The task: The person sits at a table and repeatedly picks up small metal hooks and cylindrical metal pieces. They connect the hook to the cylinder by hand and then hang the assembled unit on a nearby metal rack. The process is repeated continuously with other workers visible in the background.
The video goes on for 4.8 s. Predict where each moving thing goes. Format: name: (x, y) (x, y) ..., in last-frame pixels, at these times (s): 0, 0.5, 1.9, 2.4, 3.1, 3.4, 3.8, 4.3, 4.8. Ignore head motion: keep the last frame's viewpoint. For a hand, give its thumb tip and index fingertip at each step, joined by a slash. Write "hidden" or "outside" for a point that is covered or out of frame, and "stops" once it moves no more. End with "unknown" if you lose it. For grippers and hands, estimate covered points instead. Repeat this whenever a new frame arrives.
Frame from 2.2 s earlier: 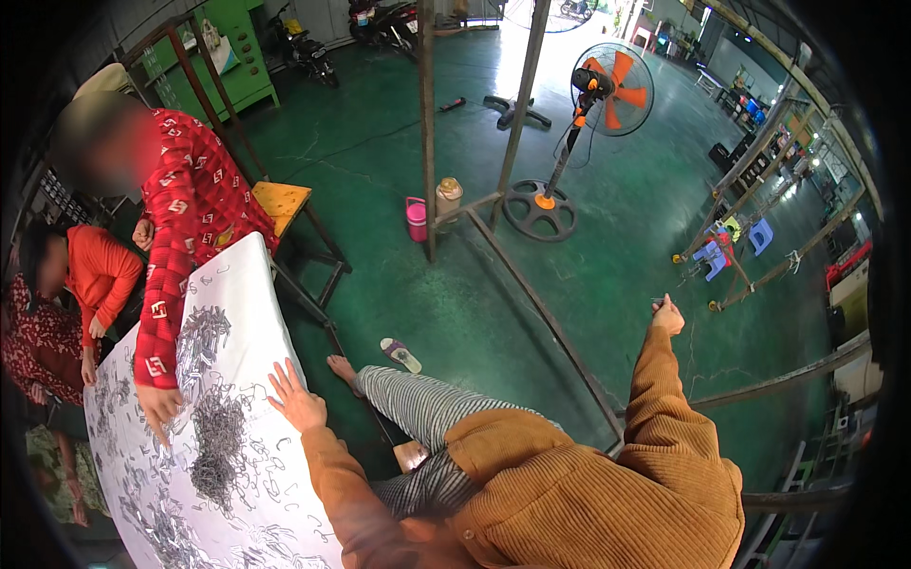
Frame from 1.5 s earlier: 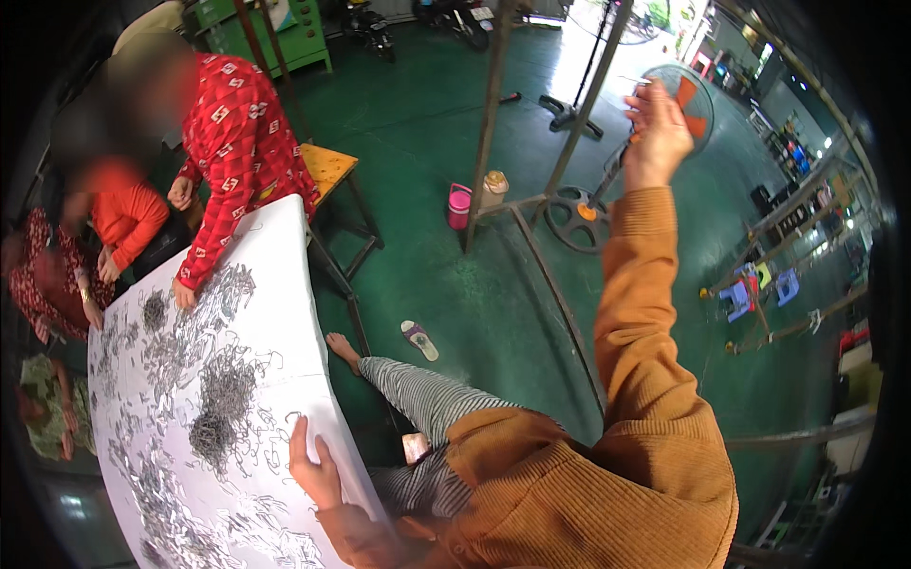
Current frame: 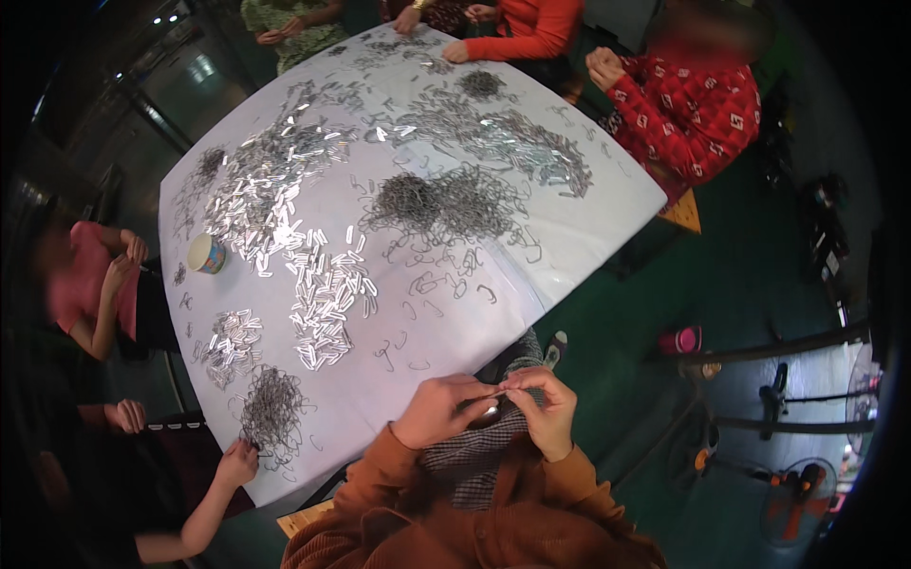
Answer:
chain of metal hooks and links: (498, 391) (528, 387) (489, 407) (452, 433) (484, 413) (481, 419) (472, 414) (466, 389) (472, 384)
shiny metal link piece: hidden hidden hidden hidden (358, 349) (381, 321) (347, 322) (454, 365) (463, 374)
left hand: (487, 403)/(492, 390) outside (345, 341)/(339, 334) (350, 318)/(339, 316) (372, 340)/(375, 330) (383, 323)/(385, 315) (351, 325)/(350, 312) (449, 365)/(452, 353) (462, 379)/(463, 368)
right hand: (511, 389)/(515, 385) (526, 389)/(532, 389) (495, 407)/(501, 403) (456, 434)/(462, 430) (486, 417)/(494, 415) (484, 421)/(493, 420) (475, 418)/(484, 417) (472, 393)/(480, 393) (479, 388)/(485, 388)

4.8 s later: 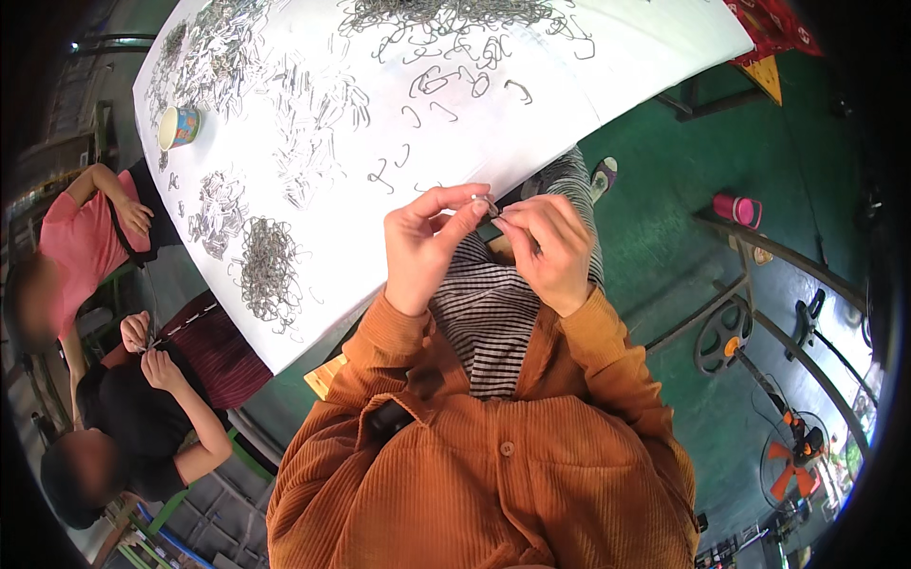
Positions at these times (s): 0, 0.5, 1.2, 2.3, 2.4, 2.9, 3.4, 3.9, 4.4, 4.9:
chain of metal hooks and links: (495, 215) (454, 267) (507, 240) (525, 231) (523, 224) (522, 228) (503, 237) (505, 223) (499, 253) (502, 259)
shiny metal link piece: hidden hidden hidden hidden hidden (323, 153) (481, 200) (495, 207) hidden hidden
small wire hook: (443, 111) (439, 110) (513, 166) hidden hidden hidden hidden hidden hidden hidden
small wire hook: (426, 188) (426, 188) (426, 188) (426, 188) (426, 188) (426, 188) (426, 188) (426, 188) (426, 188) (443, 178)
left hand: (480, 208)/(483, 192) (449, 272)/(452, 260) (504, 251)/(510, 237) (465, 231)/(470, 209) (400, 206)/(404, 186) (329, 160)/(328, 153) (472, 211)/(478, 194) (491, 218)/(496, 201) (491, 259)/(499, 245) (497, 267)/(503, 253)
right hand: (505, 221)/(515, 221) (440, 125)/(443, 122) (527, 167)/(523, 163) (535, 233)/(537, 227) (537, 231)/(538, 227) (530, 231)/(530, 226) (510, 236)/(510, 231) (512, 229)/(513, 224) (483, 188)/(482, 183) (460, 176)/(459, 170)

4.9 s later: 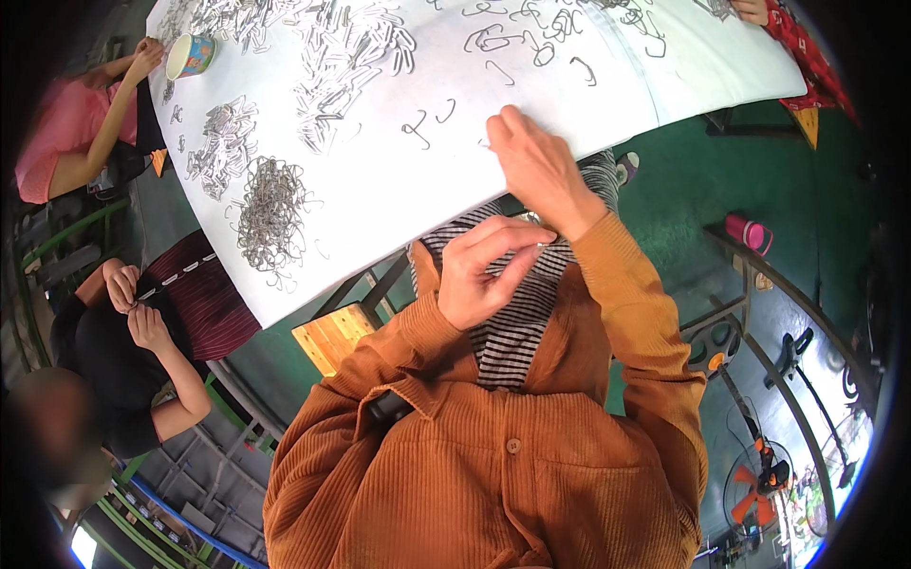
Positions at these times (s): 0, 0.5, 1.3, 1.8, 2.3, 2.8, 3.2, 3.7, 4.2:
chain of metal hooks and links: (541, 242) (548, 231) (551, 218) (552, 214) (543, 218) (535, 213) (535, 208) (545, 215) (550, 229)
shiny metal link piece: hidden hidden hidden hidden (355, 134) (529, 188) (532, 204) hidden hidden
small wire hook: (487, 144) (538, 125) (568, 204) hidden hidden hidden hidden hidden hidden
left hand: (533, 250)/(544, 237) (539, 237)/(552, 225) (543, 231)/(538, 188) (412, 154)/(412, 132) (361, 143)/(359, 131) (524, 200)/(526, 182) (529, 212)/(534, 197) (539, 225)/(548, 212) (534, 233)/(545, 221)
right hand: (502, 144)/(502, 137) (554, 131)/(543, 121) (563, 216)/(566, 213) (562, 222)/(568, 218) (550, 222)/(551, 216) (548, 218)/(548, 211) (546, 219)/(553, 214) (675, 67)/(678, 62) (614, 80)/(609, 72)

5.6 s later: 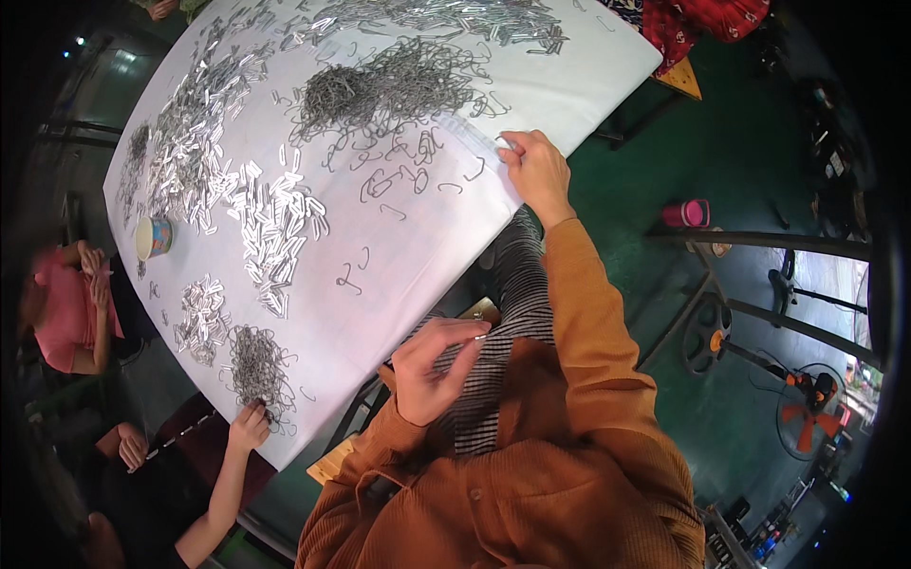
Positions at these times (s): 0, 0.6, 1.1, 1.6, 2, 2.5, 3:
chain of metal hooks and links: (481, 334) (495, 338) (493, 339) (481, 348) (476, 359) (484, 358) (495, 356)
tangled pair of wire hooks: (346, 279) (346, 279) (346, 279) (346, 279) (347, 291) (354, 314) (354, 314)
left hand: (474, 340)/(479, 332) (485, 345)/(490, 333) (483, 346)/(487, 333) (474, 357)/(474, 345) (472, 365)/(472, 354) (478, 366)/(478, 355) (486, 363)/(488, 353)
right hand: (497, 152)/(508, 135) (458, 192)/(465, 186) (406, 215)/(413, 209) (372, 266)/(382, 260) (361, 290)/(363, 283) (358, 258)/(359, 255) (384, 278)/(354, 271)

